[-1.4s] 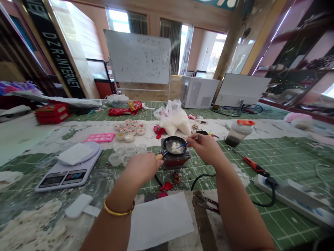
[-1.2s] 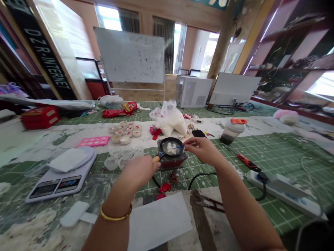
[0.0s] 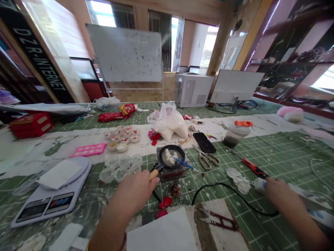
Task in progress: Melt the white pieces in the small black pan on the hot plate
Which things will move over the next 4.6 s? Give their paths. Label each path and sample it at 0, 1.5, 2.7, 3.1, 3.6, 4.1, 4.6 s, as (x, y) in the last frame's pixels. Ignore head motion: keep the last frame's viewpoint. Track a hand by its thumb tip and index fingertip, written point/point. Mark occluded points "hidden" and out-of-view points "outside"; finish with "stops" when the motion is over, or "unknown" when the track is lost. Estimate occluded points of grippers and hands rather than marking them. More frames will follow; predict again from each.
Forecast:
blue-tipped stirring spoon: (183, 162) (183, 162) (182, 148) (184, 149) (186, 153) (185, 153) (183, 152)
left hand: (158, 177)/(148, 185) (157, 177)/(147, 185) (161, 172)/(153, 178) (159, 174)/(150, 179) (157, 175)/(150, 179) (155, 181)/(149, 182) (157, 179)/(150, 182)
right hand: (268, 182)/(263, 187) (236, 171)/(234, 160) (184, 148)/(182, 149) (186, 148)/(184, 149) (185, 152)/(185, 152) stops

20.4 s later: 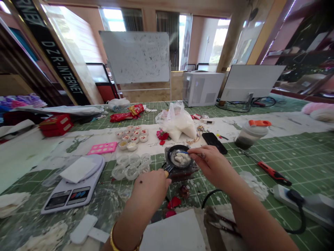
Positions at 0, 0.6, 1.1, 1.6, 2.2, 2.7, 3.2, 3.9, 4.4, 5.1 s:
right hand: (194, 156)/(188, 154) (195, 156)/(190, 157) (195, 159)/(189, 160) (195, 157)/(191, 157) (195, 156)/(192, 157) (197, 158)/(193, 159) (193, 158)/(187, 158) stops

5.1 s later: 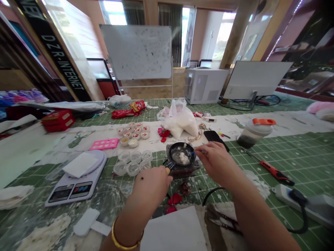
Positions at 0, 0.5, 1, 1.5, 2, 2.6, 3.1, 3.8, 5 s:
blue-tipped stirring spoon: (196, 151) (188, 150) (187, 159) (194, 156) (188, 153) (188, 152) (192, 157) (189, 152) (193, 152)

